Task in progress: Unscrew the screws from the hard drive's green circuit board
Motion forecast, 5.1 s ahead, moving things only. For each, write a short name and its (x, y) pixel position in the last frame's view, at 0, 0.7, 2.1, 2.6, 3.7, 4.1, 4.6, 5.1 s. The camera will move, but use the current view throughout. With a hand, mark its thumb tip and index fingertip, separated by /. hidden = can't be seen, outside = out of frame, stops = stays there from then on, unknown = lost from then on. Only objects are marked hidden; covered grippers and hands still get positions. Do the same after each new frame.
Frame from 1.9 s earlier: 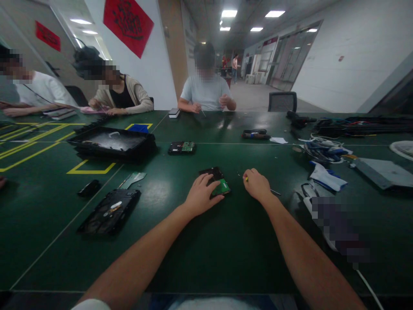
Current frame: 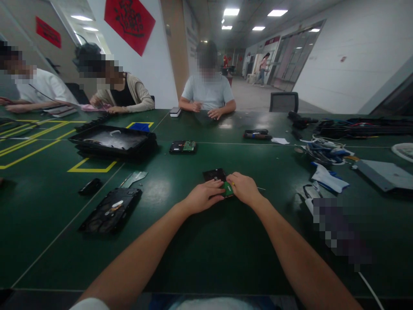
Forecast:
yellow and black screwdriver: (241, 185) (243, 189) (261, 160) (244, 168) (240, 169) stops
left hand: (223, 199)/(228, 191) (223, 199)/(228, 191) (225, 201)/(226, 184) (223, 200)/(220, 179) stops
right hand: (229, 181)/(227, 183) (233, 184)/(228, 181) (254, 167)/(266, 153) (241, 173)/(245, 156) (236, 174)/(244, 157) (236, 175)/(242, 158) (238, 174)/(246, 157) (236, 176)/(241, 159)

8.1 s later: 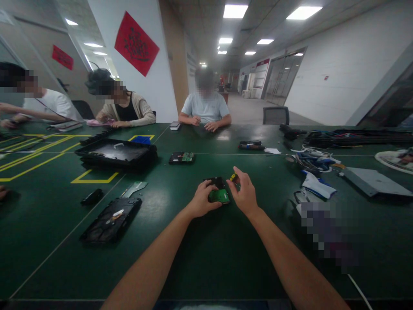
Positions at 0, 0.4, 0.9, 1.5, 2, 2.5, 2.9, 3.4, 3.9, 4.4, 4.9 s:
right hand: (231, 182)/(235, 166) (230, 182)/(234, 167) (228, 179)/(230, 167) (229, 163)/(225, 167) (222, 172)/(224, 172) (227, 172)/(225, 174) (229, 169)/(228, 169) (229, 168)/(228, 168) (228, 169)/(228, 171) (227, 167)/(227, 170) (226, 166)/(224, 169)

